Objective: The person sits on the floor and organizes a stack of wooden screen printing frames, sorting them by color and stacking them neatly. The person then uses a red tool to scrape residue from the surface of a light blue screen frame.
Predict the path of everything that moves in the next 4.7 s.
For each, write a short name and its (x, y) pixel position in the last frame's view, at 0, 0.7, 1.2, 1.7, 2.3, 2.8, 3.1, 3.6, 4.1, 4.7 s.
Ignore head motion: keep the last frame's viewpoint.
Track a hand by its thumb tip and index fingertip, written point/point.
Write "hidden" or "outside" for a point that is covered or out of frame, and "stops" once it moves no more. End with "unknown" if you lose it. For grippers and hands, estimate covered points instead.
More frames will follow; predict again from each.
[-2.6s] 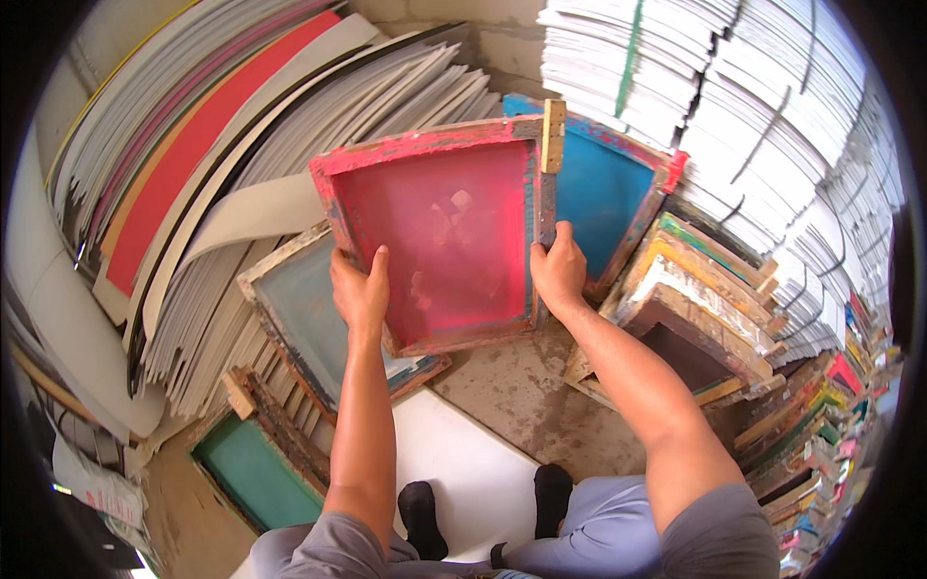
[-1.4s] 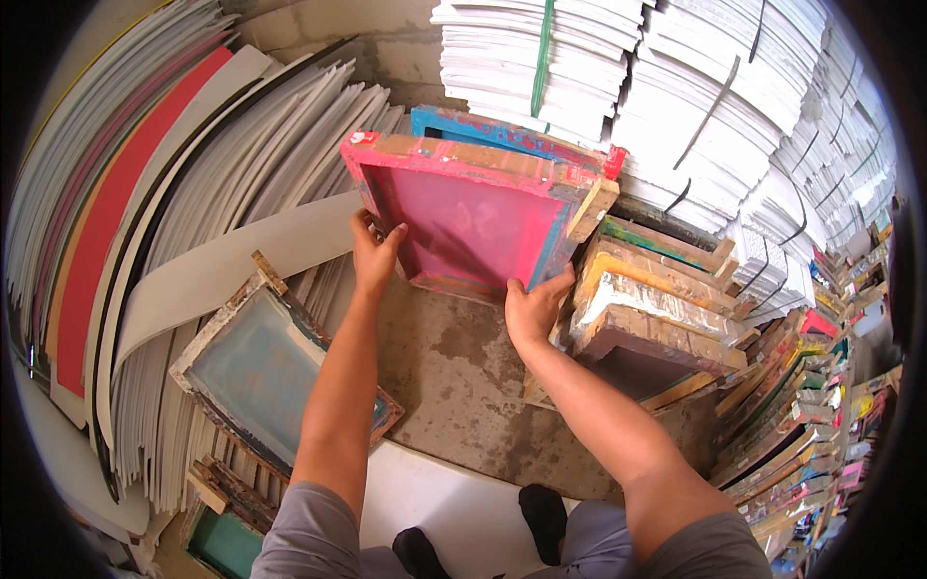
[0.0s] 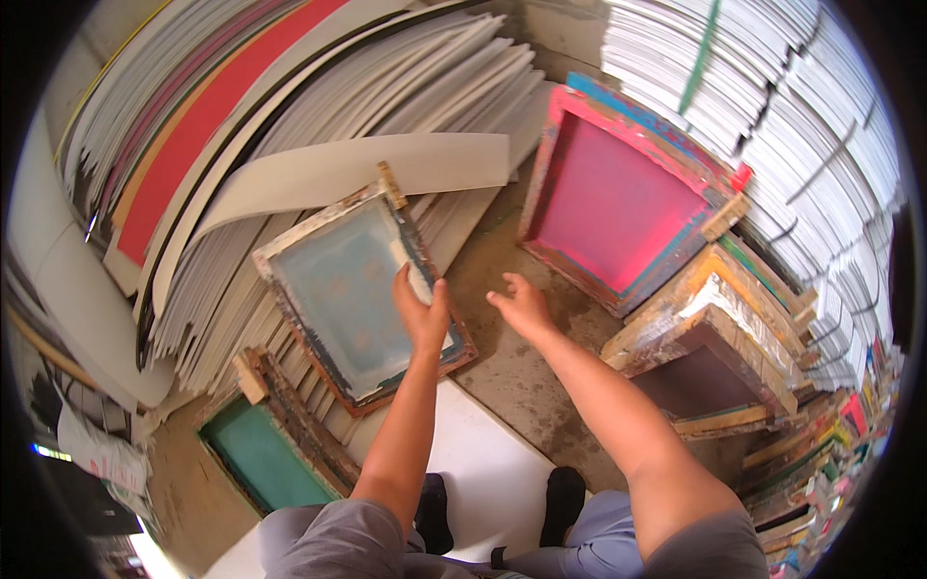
gray-blue screen frame with white-splattered border: (355, 297) (357, 300) (436, 254) (577, 229) (587, 226) (595, 224) (599, 226) (598, 228) (597, 227) (618, 157)
left hand: (441, 281)/(404, 263) (322, 331)/(297, 339) (378, 281)/(347, 271) (505, 218)/(478, 197) (526, 212)/(509, 187) (527, 211)/(508, 182) (524, 214)/(506, 182) (535, 218)/(511, 180) (531, 226)/(492, 192) (270, 382)/(247, 378)
right hand: (493, 295)/(514, 271) (417, 277)/(435, 249) (528, 271)/(562, 233) (627, 280)/(674, 270) (624, 278)/(671, 281) (616, 282)/(660, 262) (753, 202)/(764, 212) (703, 212)/(753, 202) (676, 215)/(728, 179) (342, 441)/(336, 402)

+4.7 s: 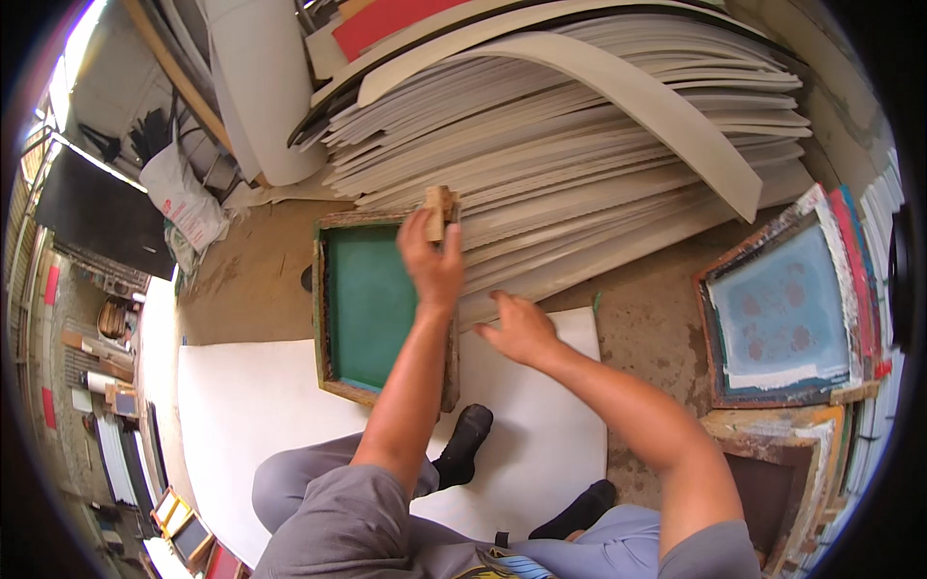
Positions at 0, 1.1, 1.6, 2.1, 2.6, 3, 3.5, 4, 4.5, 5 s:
green screen frame: (377, 307) (560, 204) (750, 277) (750, 321) (762, 313) (761, 314) (770, 327) stops
pink screen frame with teal edging: hidden (399, 280) (399, 280) (399, 280) (399, 280) (399, 280) (399, 280) (391, 304) (403, 291) (535, 198)
left hand: (456, 228)/(432, 210) (445, 148)/(433, 157) (685, 204)/(671, 178) (714, 256)/(705, 226) (735, 260)/(727, 221) (731, 273)/(723, 229) (591, 246)/(578, 218) (362, 291)/(329, 290) (339, 275)/(321, 288) (426, 161)/(396, 168)
right hand: (481, 326)/(499, 288) (632, 263)/(688, 219) (761, 369)/(797, 385) (742, 386)/(771, 427) (748, 373)/(784, 416) (740, 376)/(779, 413) (589, 299)/(628, 276) (432, 324)/(465, 287) (458, 318)/(487, 276) (591, 272)/(636, 236)

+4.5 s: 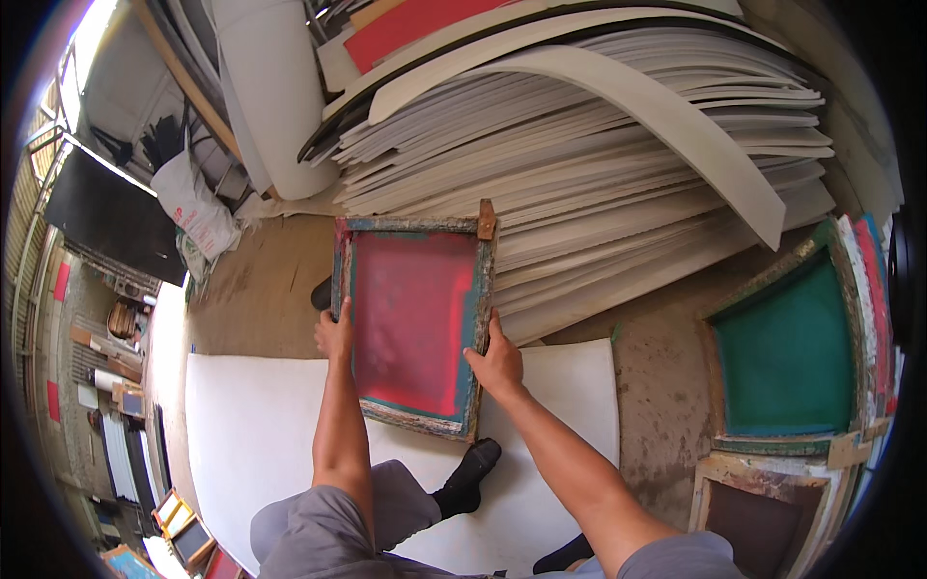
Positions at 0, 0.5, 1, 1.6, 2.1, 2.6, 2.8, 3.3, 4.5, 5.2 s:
pink screen frame with teal edging: (413, 321) (547, 233) (728, 281) (755, 351) (757, 360) (752, 357) (757, 356) (770, 371) stops
light blue screen frame with red-streaked border: hidden (421, 317) (421, 317) (421, 317) (421, 317) (421, 317) (421, 317) (421, 317) (451, 297) (709, 303)
left hand: (348, 300)/(330, 311) (436, 189)/(405, 194) (652, 210)/(625, 197) (725, 280)/(711, 264) (730, 288)/(718, 275) (729, 294)/(720, 274) (715, 304)/(704, 275) (542, 268)/(527, 254) (369, 268)/(360, 269) (612, 206)/(596, 194)
right hand: (468, 350)/(500, 306) (608, 310)/(656, 272) (761, 389)/(788, 383) (749, 450)/(769, 455) (751, 457)/(759, 463) (752, 455)/(758, 468) (745, 422)/(755, 432) (551, 337)/(567, 320) (521, 317)/(543, 279) (740, 392)/(774, 382)

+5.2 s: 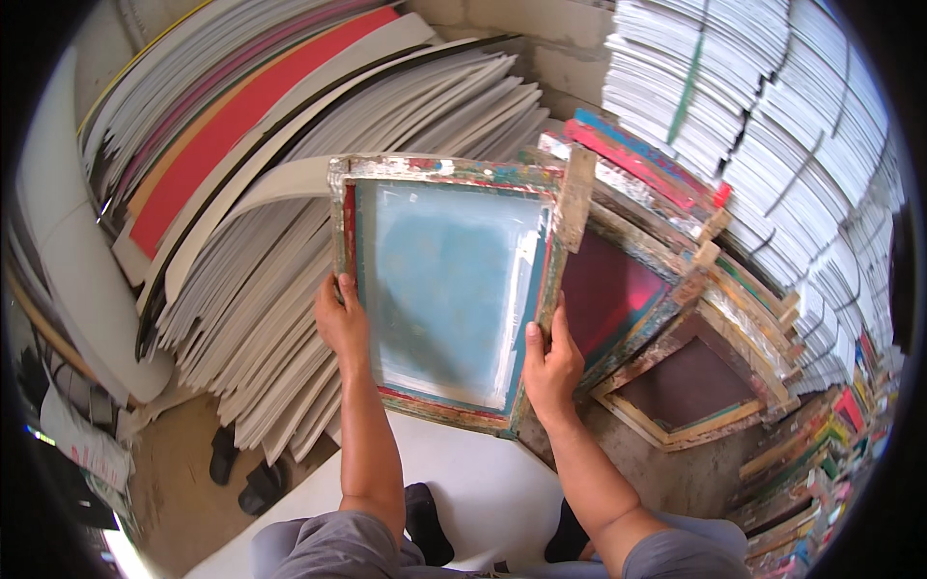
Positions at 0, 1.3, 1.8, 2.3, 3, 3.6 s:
light blue screen frame with red-streaked border: (446, 289) (565, 305) (569, 323) stops
left hand: (347, 273)/(337, 272) (497, 285)/(473, 265) (620, 373)/(621, 375) (732, 480)/(724, 491) outside/(727, 566) outside/(747, 562)
right hand: (535, 326)/(563, 296) (598, 372)/(627, 365) (635, 378)/(661, 373) (740, 491)/(753, 490) outside outside

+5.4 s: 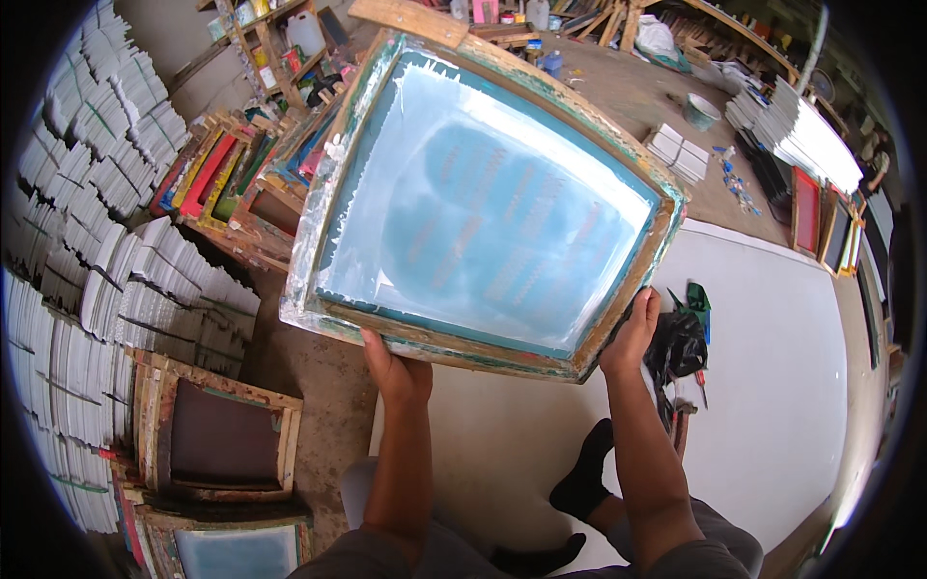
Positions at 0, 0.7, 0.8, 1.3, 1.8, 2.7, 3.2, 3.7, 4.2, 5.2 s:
light blue screen frame with teal edging: (485, 210) (517, 347) (519, 356) (534, 380) (536, 394) (542, 404) stops
left hand: (357, 331)/(376, 293) (400, 384)/(412, 368) (412, 384)/(424, 371) (455, 394)/(458, 399) (448, 402)/(457, 416) (466, 431)/(436, 436) (492, 457)/(471, 431) (504, 472)/(478, 450) (443, 422)/(425, 409) (442, 419)/(430, 406)
right hand: (646, 291)/(634, 286) (638, 401)/(633, 393) (625, 407)/(628, 402) (605, 418)/(614, 419) (614, 431)/(627, 428) (654, 404)/(673, 393) (666, 357)/(667, 357) (624, 408)/(644, 394) (617, 429)/(631, 418) (616, 431)/(635, 416)

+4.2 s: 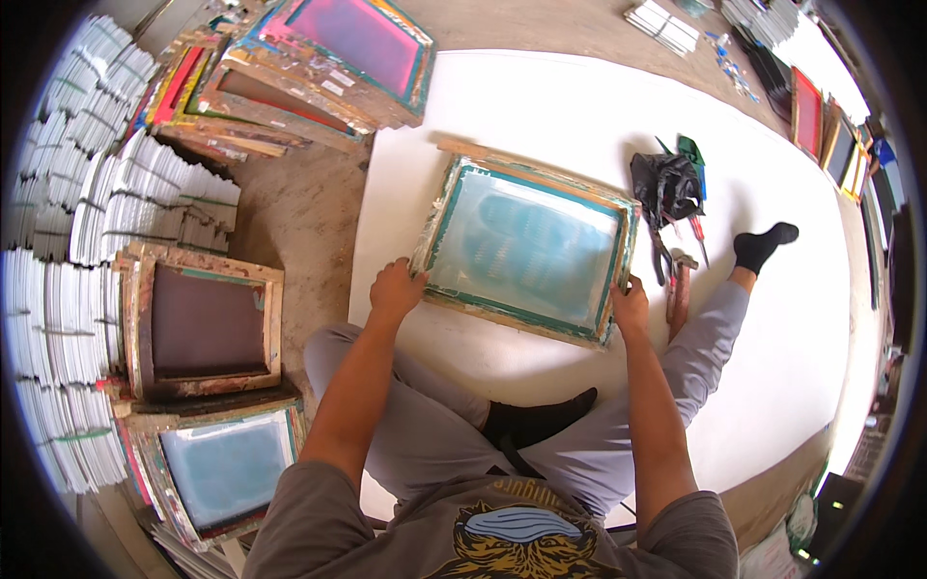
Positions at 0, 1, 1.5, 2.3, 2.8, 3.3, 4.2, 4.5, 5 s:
light blue screen frame with teal edging: (527, 246) (528, 250) (536, 240) (537, 235) (534, 235) (527, 245) (508, 244) stops
left hand: (424, 275)/(405, 264) (423, 273)/(411, 260) (421, 261)/(410, 241) (416, 260)/(405, 239) (416, 259)/(406, 239) (414, 264)/(403, 246) (411, 279)/(393, 273) (411, 279)/(392, 272) (422, 289)/(401, 285)
right hand: (613, 285)/(627, 275) (613, 287)/(631, 272) (619, 289)/(639, 276) (622, 286)/(642, 271) (619, 287)/(640, 272) (609, 292)/(630, 278) (657, 277)/(665, 275) (645, 272)/(658, 273) (640, 280)/(661, 274)

